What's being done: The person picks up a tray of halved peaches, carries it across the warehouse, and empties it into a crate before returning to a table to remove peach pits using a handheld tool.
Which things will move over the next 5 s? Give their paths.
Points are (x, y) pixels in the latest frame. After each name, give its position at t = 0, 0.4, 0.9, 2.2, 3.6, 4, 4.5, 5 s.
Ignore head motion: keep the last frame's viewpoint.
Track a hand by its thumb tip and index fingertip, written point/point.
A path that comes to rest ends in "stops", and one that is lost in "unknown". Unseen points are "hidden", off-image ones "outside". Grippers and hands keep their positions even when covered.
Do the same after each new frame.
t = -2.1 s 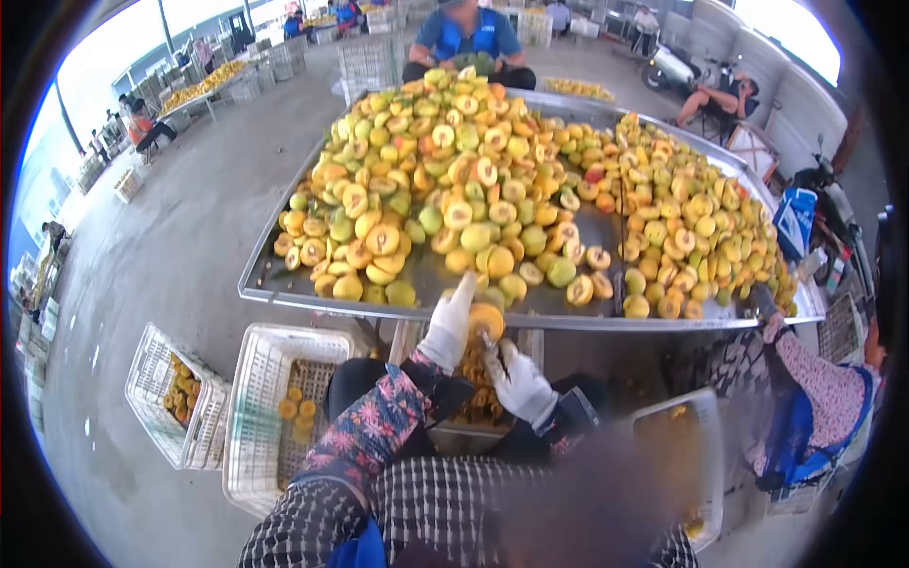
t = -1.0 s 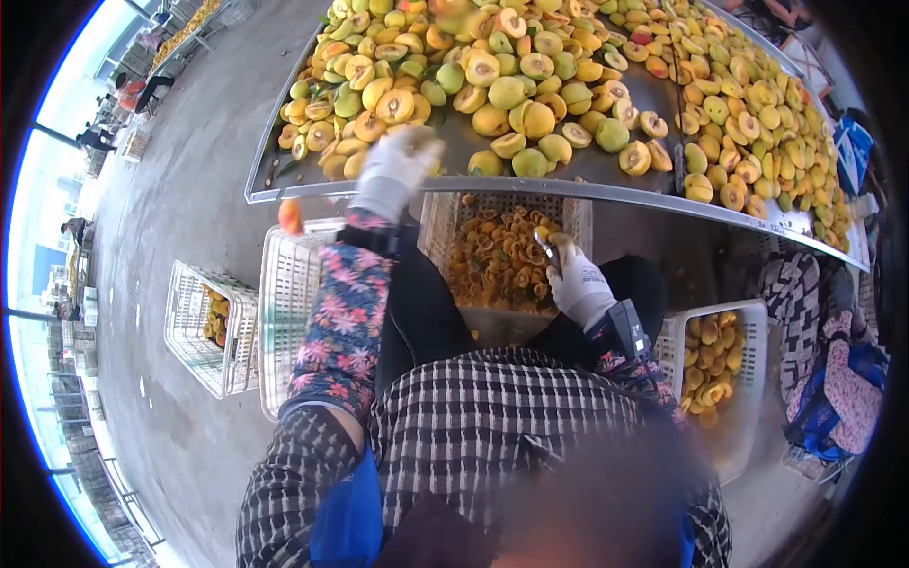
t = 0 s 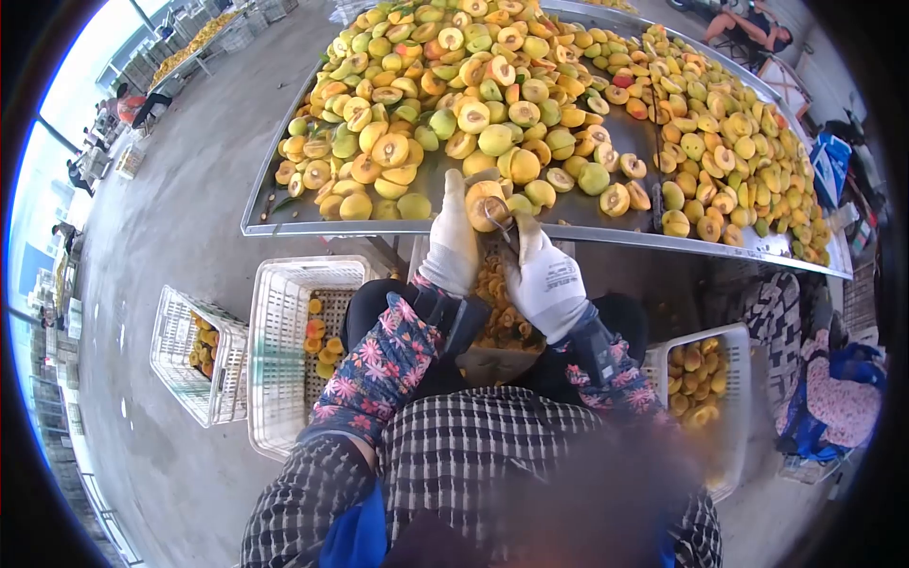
metal pitting tool: (501, 223) (501, 226) (486, 232) (511, 259) (522, 298) (514, 303) (514, 222) (499, 244)
yellow peach half: (484, 204) (487, 211) (470, 205) (484, 233) hidden hidden hidden hidden
yellow peach half: (496, 190) (496, 190) (496, 190) (496, 190) (496, 190) (501, 183) (482, 202) (488, 218)
left hand: (449, 173)/(492, 173) (452, 175)/(494, 185) (446, 189)/(472, 183) (462, 191)/(486, 208) (379, 191)/(361, 180) (517, 185)/(481, 179) (456, 175)/(485, 171) (456, 191)/(482, 191)
right hand: (512, 256)/(521, 216) (519, 267)/(521, 226) (493, 268)/(502, 217) (502, 283)/(509, 258) (526, 318)/(529, 289) (516, 321)/(522, 294) (512, 260)/(521, 227) (498, 271)/(511, 245)

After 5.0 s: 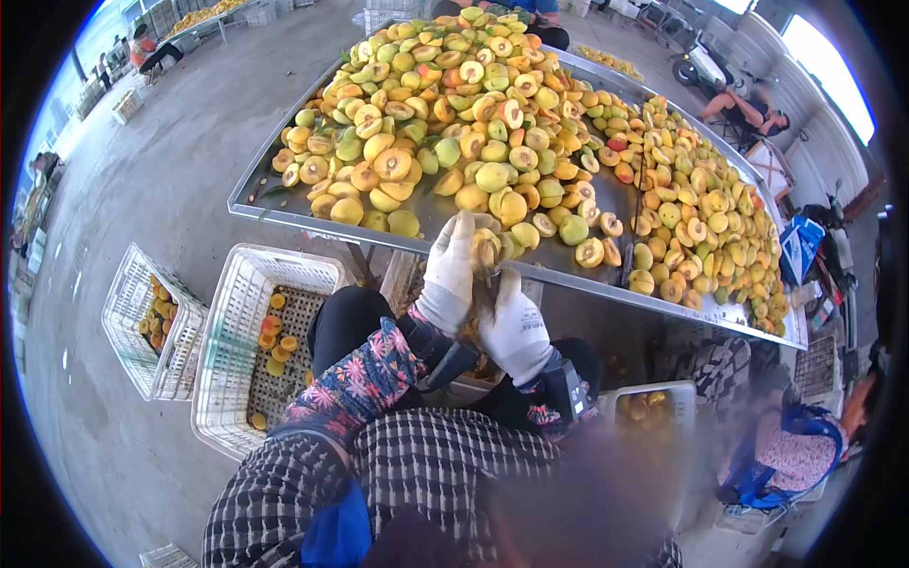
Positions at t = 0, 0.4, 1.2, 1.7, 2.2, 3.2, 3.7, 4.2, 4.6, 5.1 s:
metal pitting tool: (489, 273) (487, 290) (488, 292) (492, 299) (503, 330) (485, 267) (477, 281) (474, 291) (475, 285) (470, 299)
yellow peach half: (486, 247) (484, 268) (488, 272) (496, 277) hidden hidden hidden hidden hidden hidden
green peach half: (510, 246) (510, 246) (510, 246) (510, 246) (510, 246) (475, 249) (472, 268) (472, 271) (470, 266) (467, 276)
left hand: (462, 216)/(483, 222) (479, 227)/(492, 243) (484, 223)/(499, 254) (498, 231)/(503, 255) (418, 219)/(411, 205) (453, 204)/(478, 216) (455, 221)/(480, 245) (459, 226)/(479, 253) (454, 221)/(478, 249) (452, 224)/(474, 258)
right hand: (483, 297)/(499, 275) (484, 311)/(494, 293) (485, 313)/(477, 312) (486, 320)/(477, 315) (506, 347)/(509, 325) (485, 286)/(496, 264) (479, 313)/(490, 286) (472, 315)/(483, 290) (469, 308)/(478, 296) (466, 315)/(469, 302)

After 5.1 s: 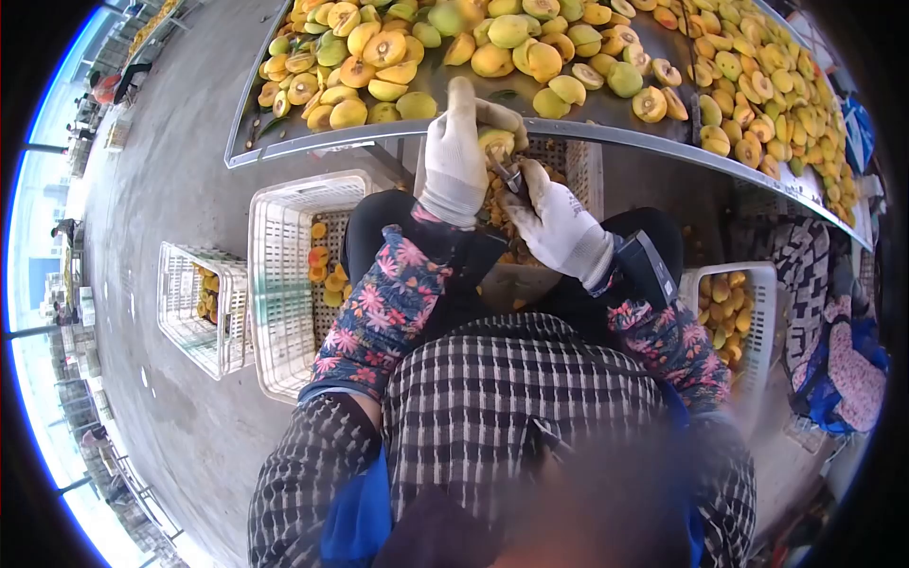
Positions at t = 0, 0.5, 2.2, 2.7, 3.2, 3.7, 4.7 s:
metal pitting tool: (510, 176) (523, 169) (544, 206) (537, 202) (554, 201) (548, 136) (543, 173)
green peach half: (496, 146) (517, 132) hidden hidden hidden hidden hidden
yellow peach half: (567, 89) (567, 89) (567, 89) (576, 87) (523, 72) (523, 113) (523, 144)
left hand: (457, 83)/(501, 122) (472, 81)/(515, 120) (357, 75)/(353, 78) (592, 96)/(582, 66) (535, 70)/(536, 49) (480, 61)/(529, 79) (513, 85)/(542, 116)
right hand: (508, 197)/(510, 180) (517, 185)/(529, 172) (551, 227)/(553, 192) (543, 221)/(548, 195) (557, 218)/(559, 209) (544, 151)/(560, 127) (541, 193)/(542, 166)

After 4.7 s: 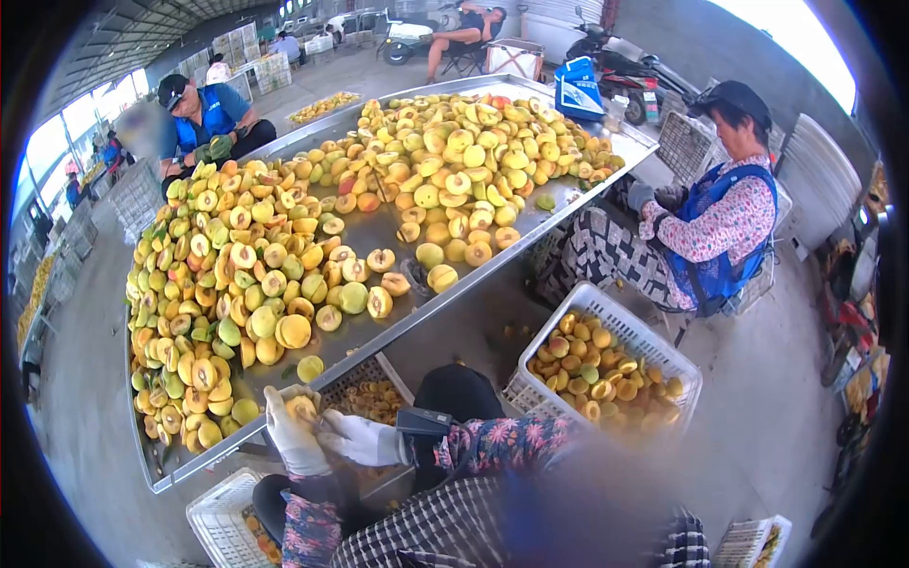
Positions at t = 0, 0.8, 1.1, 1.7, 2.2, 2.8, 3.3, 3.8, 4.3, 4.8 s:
metal pitting tool: (321, 423) (327, 419) (348, 439) (338, 434) (328, 429) (310, 417) (314, 416) (322, 429) (327, 436) (329, 437)
yellow peach half: (301, 412) (315, 404) (260, 423) hidden hidden hidden hidden hidden hidden hidden
yellow-green peach half: (310, 369) (310, 369) (310, 369) (311, 363) (275, 389) (285, 417) (291, 419) (292, 425) (302, 427) (303, 416)
left hand: (264, 389)/(293, 393) (284, 375)/(311, 384) (227, 398)/(246, 400) (319, 363)/(305, 354) (253, 380)/(275, 365) (261, 403)/(287, 386) (266, 399)/(287, 388) (267, 404)/(291, 403) (284, 397)/(314, 411) (280, 386)/(302, 392)
right hand: (325, 437)/(320, 417) (333, 427)/(344, 442) (360, 452)/(357, 449) (372, 464)/(364, 452) (345, 442)/(335, 425) (323, 437)/(320, 419) (328, 431)/(324, 414) (334, 442)/(317, 410) (334, 454)/(328, 441) (342, 433)/(340, 452)

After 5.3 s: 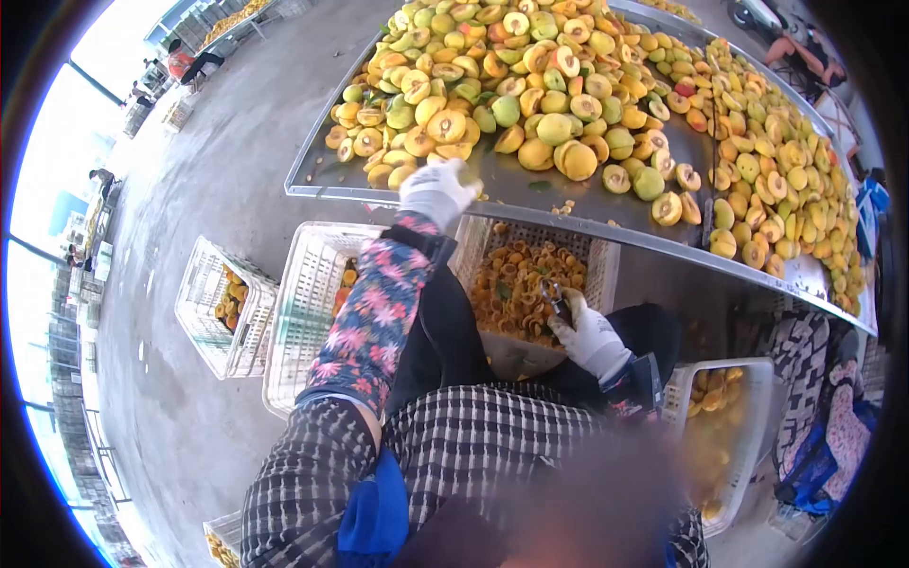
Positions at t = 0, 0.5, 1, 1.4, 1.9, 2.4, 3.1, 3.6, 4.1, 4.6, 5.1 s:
metal pitting tool: (555, 301) (557, 281) (544, 236) (543, 249) (538, 255) (546, 241) (553, 241) (549, 268) (565, 280) (557, 301) (562, 282)
yellow peach half: (508, 139) (496, 165) (534, 215) (532, 225) (531, 233) (537, 228) (546, 218) (546, 246) (569, 256) hidden hidden
large orange-yellow peach half: (446, 126) (446, 126) (446, 126) (446, 126) (446, 126) (446, 126) (446, 126) (446, 126) (446, 126) (446, 126) (445, 148)
left hand: (478, 185)/(460, 168) (482, 141)/(500, 147) (504, 178)/(543, 192) (506, 187)/(545, 208) (504, 193)/(541, 211) (515, 198)/(551, 208) (520, 198)/(555, 200) (551, 193)/(568, 245) (564, 197)/(569, 211) (442, 162)/(417, 154) (449, 146)/(443, 128)
right hand: (556, 320)/(565, 294) (556, 307)/(561, 287) (538, 262)/(553, 243) (534, 274)/(536, 265) (532, 278)/(537, 258) (538, 266)/(535, 265) (550, 268)/(546, 259) (553, 276)/(545, 289) (577, 284)/(564, 295) (562, 321)/(560, 291) (562, 304)/(570, 267)

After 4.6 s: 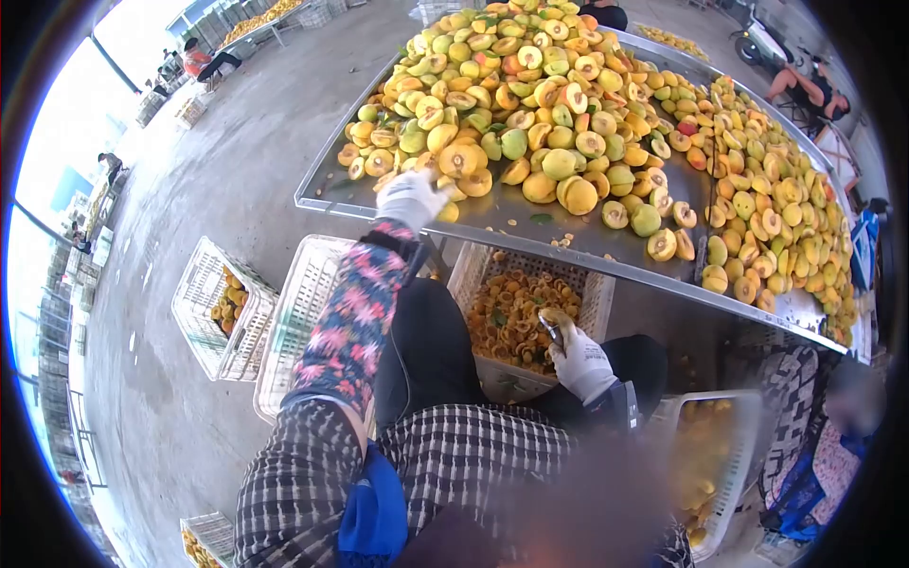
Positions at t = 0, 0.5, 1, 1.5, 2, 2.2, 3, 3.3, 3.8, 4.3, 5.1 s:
metal pitting tool: (551, 329) (557, 311) (556, 247) (546, 269) (541, 289) (544, 289) (557, 316) (559, 333) (558, 317) (534, 238) (534, 264)
large orange-yellow peach half: (457, 160) (454, 176) (538, 232) (540, 246) (543, 273) (548, 275) (445, 242) hidden hidden hidden hidden
orange-yellow peach half: (474, 182) (474, 182) (474, 182) (474, 182) (474, 182) (474, 182) (474, 182) (474, 182) (515, 186) (509, 222) (516, 246)
left hand: (451, 189)/(427, 180) (459, 174)/(454, 157) (511, 202)/(539, 200) (521, 209)/(549, 223) (531, 219)/(552, 255) (546, 221)/(556, 263) (432, 198)/(446, 211) (471, 199)/(459, 187) (507, 180)/(512, 174) (474, 181)/(516, 189) (484, 205)/(527, 220)
right hand: (555, 348)/(555, 319) (556, 331)/(566, 297) (554, 276)/(565, 257) (540, 297)/(550, 276) (544, 312)/(545, 296) (545, 309)/(538, 307) (558, 337)/(560, 327) (561, 352)/(568, 326) (559, 338)/(566, 310) (532, 272)/(552, 245) (530, 312)/(526, 288)

